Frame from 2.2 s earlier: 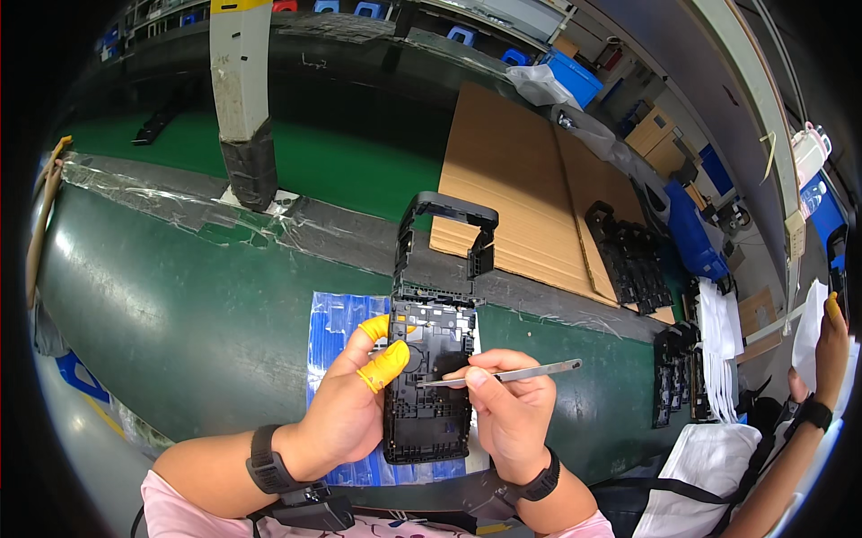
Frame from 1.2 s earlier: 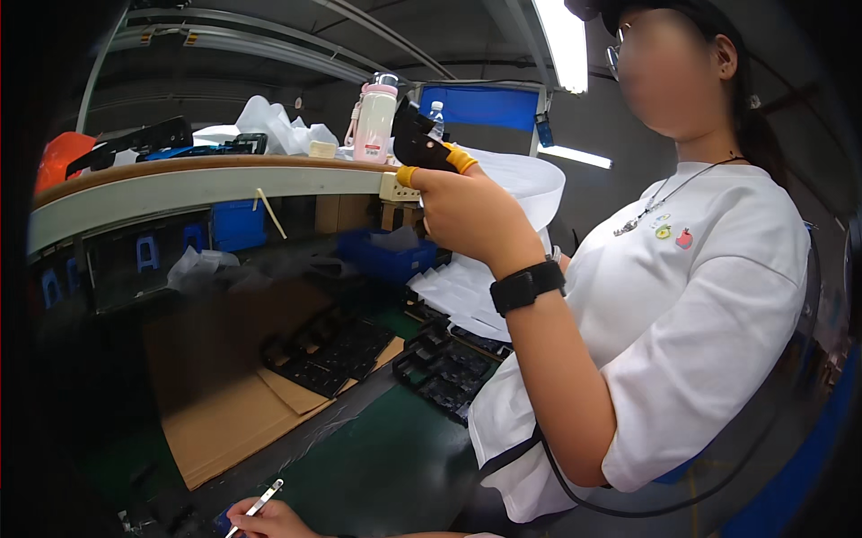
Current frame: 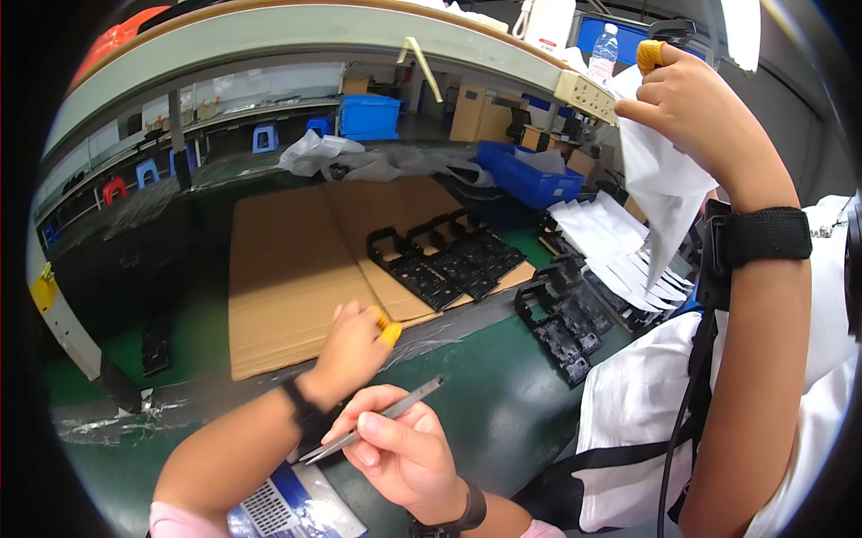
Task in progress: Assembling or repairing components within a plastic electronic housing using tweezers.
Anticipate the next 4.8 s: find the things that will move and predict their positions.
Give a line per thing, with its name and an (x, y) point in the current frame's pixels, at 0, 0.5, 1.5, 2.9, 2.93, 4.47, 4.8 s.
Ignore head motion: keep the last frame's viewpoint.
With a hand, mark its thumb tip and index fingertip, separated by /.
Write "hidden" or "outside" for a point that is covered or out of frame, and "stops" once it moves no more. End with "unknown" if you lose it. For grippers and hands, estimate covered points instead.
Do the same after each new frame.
metal tweezers: (373, 421) (357, 389) (277, 439) (260, 471) (260, 471) (284, 446) (270, 467)
black plastic housing: (418, 272) (375, 277) (148, 440) (204, 458) (204, 458) (141, 444) (212, 467)
left hand: (391, 332)/(383, 325) (365, 260)/(354, 258) (136, 441)/(141, 425) (202, 466)/(198, 438) (202, 466)/(198, 438) (136, 445)/(135, 428) (207, 467)/(209, 447)
right hand: (361, 421)/(347, 406) (351, 388)/(340, 376) (262, 444)/(262, 436) (247, 476)/(246, 462) (248, 476)/(247, 462) (267, 458)/(264, 448) (256, 471)/(252, 458)

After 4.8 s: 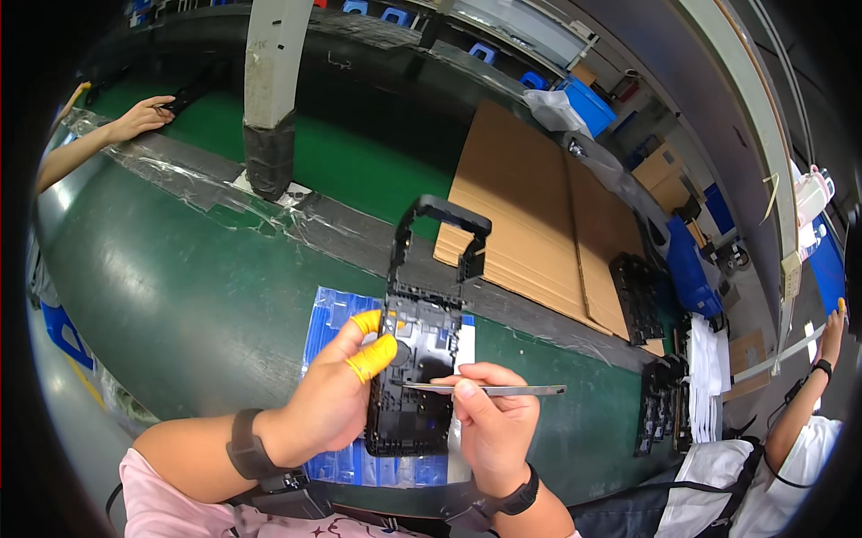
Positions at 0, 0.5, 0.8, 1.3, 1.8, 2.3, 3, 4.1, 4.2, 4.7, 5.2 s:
metal tweezers: (488, 390) (486, 389) (487, 386) (487, 389) (527, 371) (536, 354) (491, 351) (659, 412) (652, 403) (614, 398) (592, 383)
black plastic housing: (419, 352) (420, 358) (422, 357) (425, 361) (442, 353) (301, 225) (186, 89) stops
left hand: (393, 342)/(404, 319) (395, 349)/(407, 323) (394, 348)/(408, 323) (398, 353)/(410, 326) (405, 377)/(407, 320) (332, 160)/(340, 159) (354, 248)/(365, 241) (362, 260)/(372, 248) (362, 258)/(370, 246) (363, 257)/(370, 246) (365, 256)/(372, 238)
right hand: (462, 384)/(463, 366) (464, 382)/(462, 364) (461, 381)/(463, 361) (460, 384)/(461, 365) (509, 362)/(504, 347) (524, 339)/(518, 331) (483, 342)/(483, 337) (671, 402)/(659, 397) (661, 393)/(652, 389) (621, 386)/(610, 379) (576, 378)/(558, 378)

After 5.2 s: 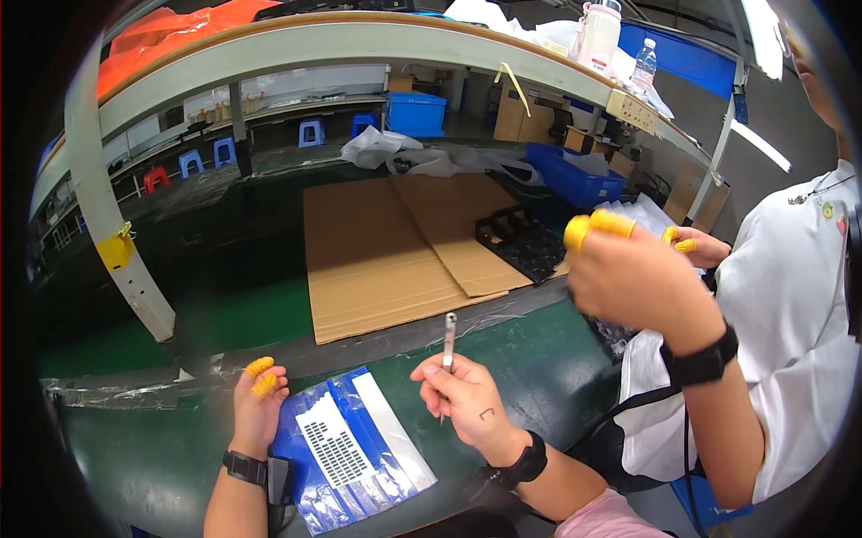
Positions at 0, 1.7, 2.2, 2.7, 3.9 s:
metal tweezers: (447, 360) (530, 360) (544, 296) hidden (355, 390)
black plastic housing: (603, 310) (603, 310) (603, 310) (577, 331) (213, 377)
right hand: (428, 366)/(417, 374) (513, 373)/(509, 379) (554, 308)/(558, 307) (576, 302)/(576, 302) (341, 377)/(336, 396)

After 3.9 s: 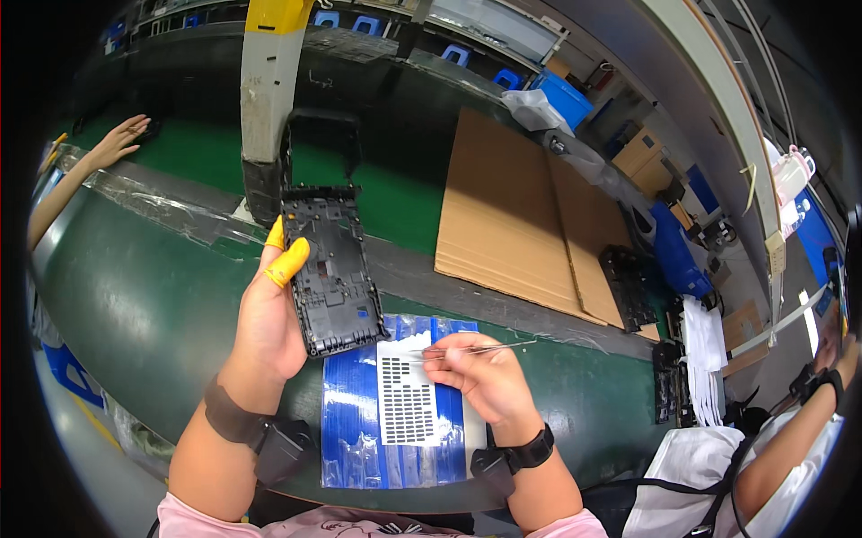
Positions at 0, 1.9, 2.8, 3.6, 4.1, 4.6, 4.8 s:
metal tweezers: (474, 350) hidden (479, 358) (464, 361) (508, 375) (495, 377) (494, 376)
black plastic housing: (330, 256) (419, 342) (357, 276) (322, 270) (411, 346) (429, 367) (427, 367)
left hand: (306, 247)/(310, 210) (393, 329)/(397, 289) (359, 306)/(334, 227) (318, 269)/(304, 235) (386, 322)/(396, 295) (409, 349)/(417, 314) (409, 351)/(416, 316)

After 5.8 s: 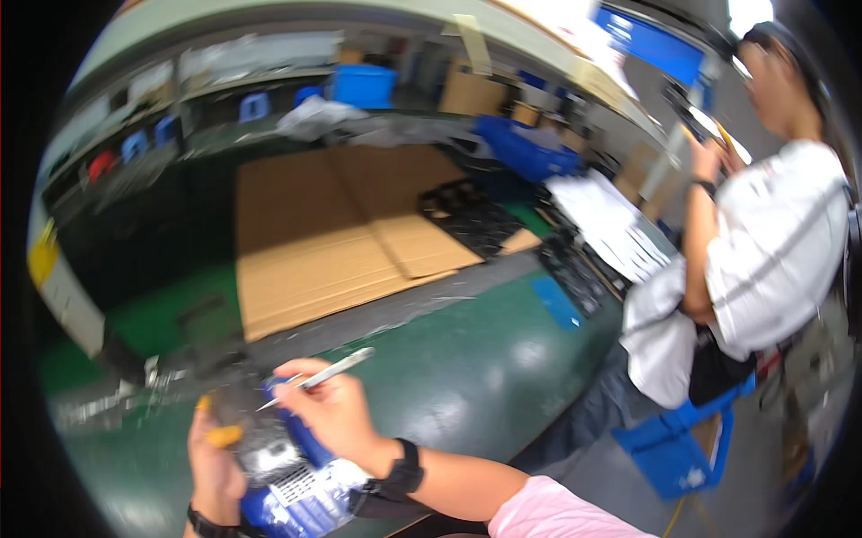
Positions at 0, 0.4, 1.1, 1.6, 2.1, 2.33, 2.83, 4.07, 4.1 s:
metal tweezers: (317, 378) (474, 307) (532, 322) (505, 373) (450, 458) (459, 451) hidden hidden hidden
black plastic housing: (249, 410) (182, 290) stops
blue plastic film: (556, 303) (556, 303) (522, 323) outside hidden hidden hidden outside outside
left hand: (223, 413)/(221, 379) (142, 354)/(138, 330) (228, 529)/(199, 492) outside outside outside (213, 527)/(206, 519) outside outside
right hand: (283, 386)/(282, 368) (451, 324)/(441, 320) (548, 330)/(543, 326) outside (428, 472)/(414, 459) (438, 468)/(424, 456) (331, 507)/(318, 487) unknown

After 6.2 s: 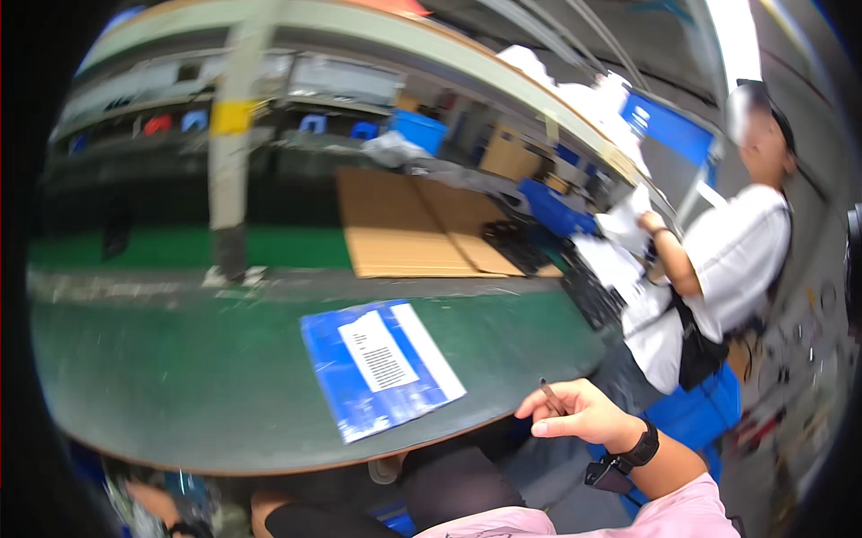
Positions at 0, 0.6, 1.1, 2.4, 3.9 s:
metal tweezers: (554, 399) (531, 301) (520, 265) (544, 336) hidden
pair of black plastic housings: (590, 293) (590, 293) (590, 293) (534, 335) (468, 360)
left hand: (141, 474)/(129, 465) (95, 445)/(76, 422) (314, 293)/(303, 260) (315, 297)/(308, 281) (306, 297)/(297, 284)
right hand: (526, 430)/(512, 416) (688, 418)/(681, 421) (532, 274)/(530, 272) (546, 342)/(550, 343) (531, 273)/(543, 267)

